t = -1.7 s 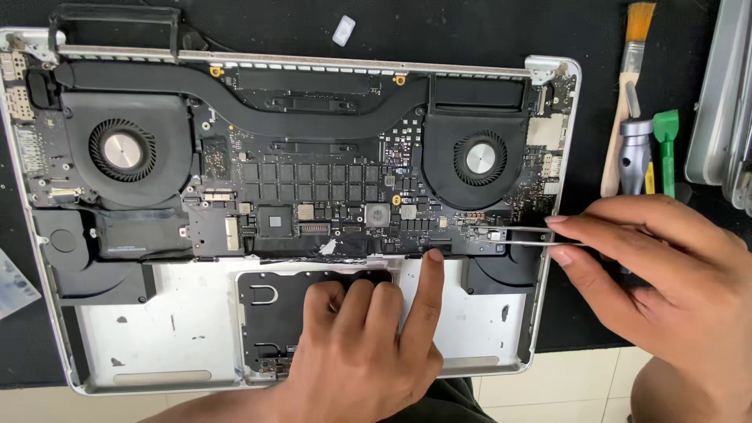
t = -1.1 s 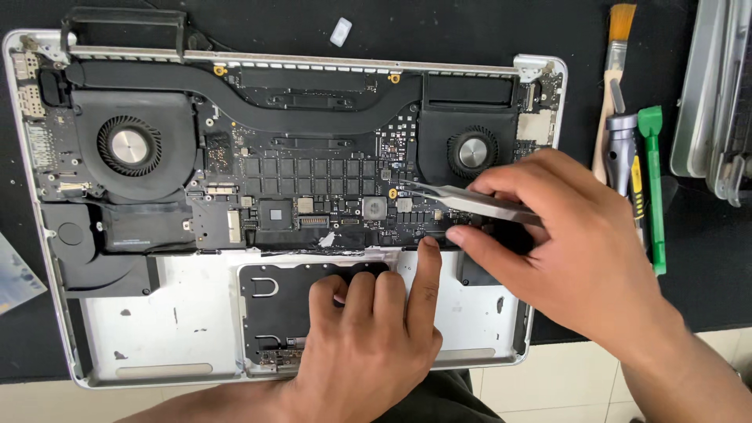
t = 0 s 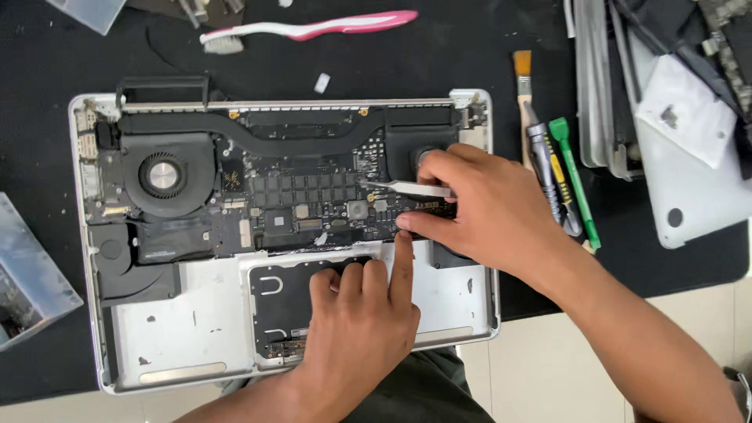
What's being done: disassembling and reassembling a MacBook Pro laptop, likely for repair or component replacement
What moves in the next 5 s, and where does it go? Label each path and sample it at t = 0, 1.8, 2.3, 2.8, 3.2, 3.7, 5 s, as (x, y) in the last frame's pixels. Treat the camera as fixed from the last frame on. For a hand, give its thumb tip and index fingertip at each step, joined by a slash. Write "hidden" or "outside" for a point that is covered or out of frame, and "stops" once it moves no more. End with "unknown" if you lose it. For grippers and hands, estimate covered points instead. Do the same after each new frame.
metal tweezers: (409, 188) (498, 148) stops
loose logic board with heat pipe: (731, 53) outside outside outside outside outside (654, 154)
black multi-cell laptop battery: (670, 26) (670, 26) outside (716, 56) (710, 57) (719, 53) (734, 53)
right hand: (402, 219)/(430, 190) outside outside outside outside outside (718, 229)/outside

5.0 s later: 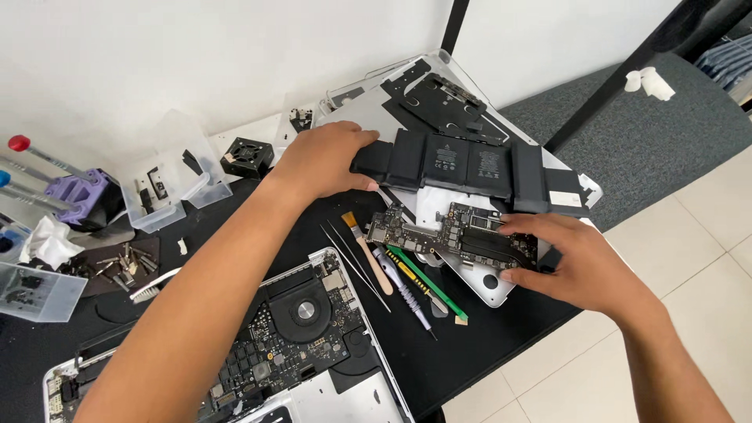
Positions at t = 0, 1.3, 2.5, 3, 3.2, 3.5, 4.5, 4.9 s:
loose logic board with heat pipe: (461, 237) (446, 232) (575, 288) (633, 297) (657, 301) (692, 306) (688, 297) (687, 293)
black multi-cell laptop battery: (466, 166) (459, 166) (577, 162) (642, 161) (668, 161) (708, 160) (689, 151) (690, 150)
silver laptop bottom cover: (458, 182) (446, 172) (545, 201) (627, 199) (658, 198) (702, 197) (690, 194) (688, 189)
translucent plastic laptop shell: (353, 100) (353, 100) (353, 100) (430, 171) (437, 160) (438, 162) (444, 158) (459, 154)
small white plastic pouch: (441, 207) (441, 207) (561, 222) (625, 230) (652, 234) (693, 239) (681, 230) (677, 226)
left hand: (372, 188)/(377, 135) (328, 121)/(314, 101) (321, 121)/(340, 126) (393, 200)/(364, 220) (411, 210)/(373, 203) (402, 216)/(382, 215) (404, 183)/(378, 194) (405, 154)/(392, 164)
right hand: (505, 276)/(500, 232) (500, 283)/(498, 287) (667, 373)/(662, 296) unknown

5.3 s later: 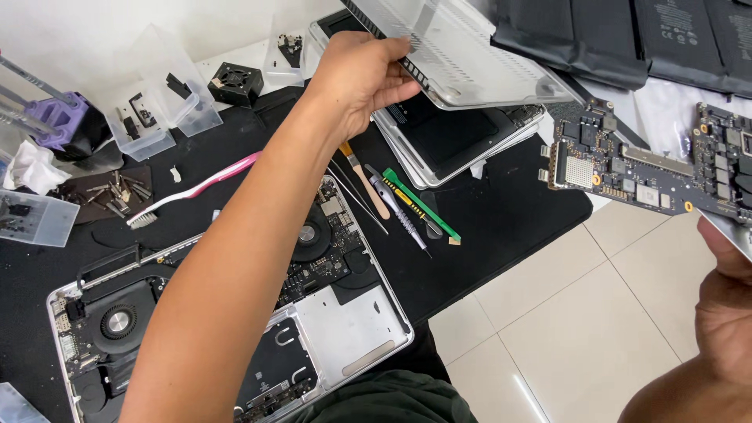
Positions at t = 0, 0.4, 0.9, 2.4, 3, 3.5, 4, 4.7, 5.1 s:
loose logic board with heat pipe: (669, 186) (670, 175) (643, 188) (470, 163) (485, 154) (550, 153) (584, 143) (581, 123) (572, 133)
black multi-cell laptop battery: (689, 49) (693, 42) (663, 62) (477, 94) (485, 92) (553, 64) (591, 42) (591, 27) (580, 29)
silver laptop bottom cover: (678, 94) (678, 82) (639, 89) (474, 111) (485, 107) (553, 90) (596, 84) (603, 70) (583, 67)
translucent plastic laptop shell: (470, 49) (454, 64) (429, 84) (338, 25) (338, 25) (411, 96) (429, 93) (422, 83) (423, 90)
silver laptop display panel: (447, 127) (447, 127) (447, 127) hidden hidden (397, 120) (413, 104) (411, 100) (406, 101)
small white plastic pouch: (663, 131) (659, 122) (632, 137) (461, 135) (470, 125) (536, 115) (570, 99) (560, 74) (547, 90)
left hand: (412, 40)/(409, 50) (403, 85)/(387, 95) (401, 130)/(386, 137) (272, 185)/(265, 168) (368, 139)/(361, 124) (392, 117)/(372, 123) (382, 99)/(361, 98) (367, 66)/(357, 58) (390, 99)/(367, 80)

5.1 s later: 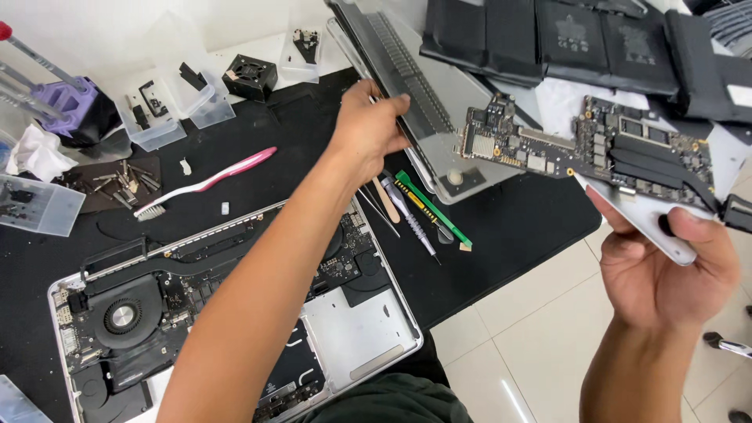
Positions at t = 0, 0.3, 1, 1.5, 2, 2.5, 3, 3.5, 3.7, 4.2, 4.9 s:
loose logic board with heat pipe: (587, 147) (540, 173) (484, 176) (469, 183) stops
black multi-cell laptop battery: (602, 45) (554, 91) (508, 108) (495, 117) (496, 116) (500, 116) (494, 109) (494, 109) (495, 108) (500, 106) (516, 123)
silver laptop bottom cover: (599, 82) (539, 104) (491, 123) (482, 125) (487, 129) stops
translucent plastic laptop shell: (435, 94) (421, 114) (401, 8) stops
silver laptop display panel: (423, 106) (410, 132) hidden hidden hidden hidden hidden hidden hidden hidden hidden
small white plastic pouch: (564, 103) (522, 137) (471, 147) (448, 159) stops
left hand: (406, 102)/(382, 81) (412, 124)/(403, 118) (356, 105)/(361, 107) (468, 158)/(462, 81) (459, 148)/(465, 62) (453, 146)/(459, 78) (457, 139)/(465, 69) (455, 141)/(465, 71) (455, 140)/(466, 68) (473, 144)/(482, 49) (513, 158)/(541, 57)
right hand: (673, 217)/(666, 168) (604, 224)/(600, 185) (529, 218)/(520, 198) (508, 216)/(494, 226) (491, 285)/(474, 271) (553, 148)/(567, 91) (494, 155)/(519, 84) (499, 158)/(520, 78) (502, 158)/(521, 78) (503, 156)/(522, 75) (563, 30)/(560, 26)

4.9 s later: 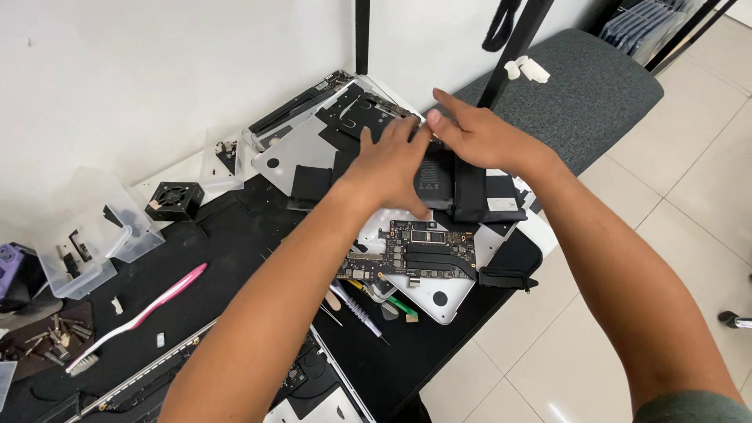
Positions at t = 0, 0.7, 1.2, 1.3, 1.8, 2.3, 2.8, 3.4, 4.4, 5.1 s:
black multi-cell laptop battery: (423, 188) (418, 190) (416, 191) (415, 188) (412, 184) (429, 165) (403, 120) (317, 125) (189, 260) outside
left hand: (428, 222)/(429, 126) (439, 215)/(460, 146) (440, 214)/(463, 149) (440, 214)/(463, 149) (438, 207)/(459, 137) (442, 196)/(463, 118) (420, 160)/(428, 56) (329, 180)/(309, 44) unknown
right hand: (428, 108)/(437, 96) (494, 91)/(473, 92) (495, 232)/(489, 174) (492, 230)/(486, 172) (495, 220)/(490, 172) (533, 148)/(507, 126) (495, 182)/(488, 185) (402, 190)/(388, 159) (325, 318)/(276, 232) outside/(72, 412)

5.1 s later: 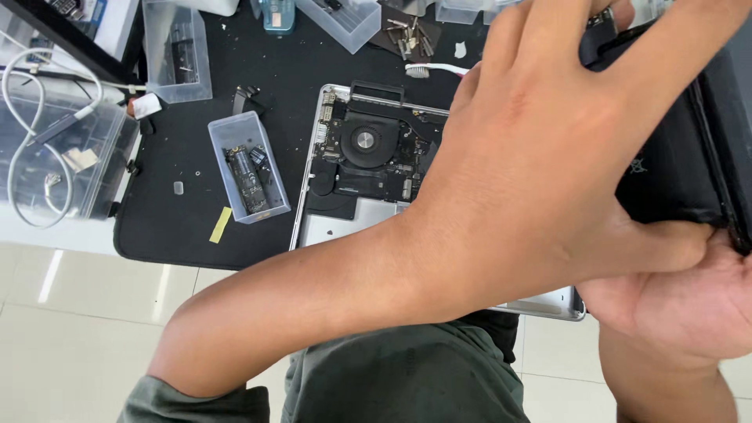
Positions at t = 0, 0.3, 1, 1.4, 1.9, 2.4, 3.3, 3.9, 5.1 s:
black multi-cell laptop battery: (670, 153) (599, 129) (603, 205) (523, 233) (446, 269) (466, 271) (468, 244) (455, 246) (494, 197)
left hand: (676, 236)/outside (650, 250)/outside (406, 267)/(426, 220) (368, 281)/(373, 264) (313, 275)/(319, 244) (329, 279)/(337, 244) (325, 258)/(318, 205) (321, 246)/(318, 201) (317, 186)/(316, 136)
right hand: outside/(704, 78) outside/(703, 40) outside/(715, 143) (669, 257)/(639, 181) (581, 312)/(578, 256) (595, 313)/(588, 260) (599, 284)/(591, 226) (577, 285)/(570, 231) (656, 244)/(635, 182)

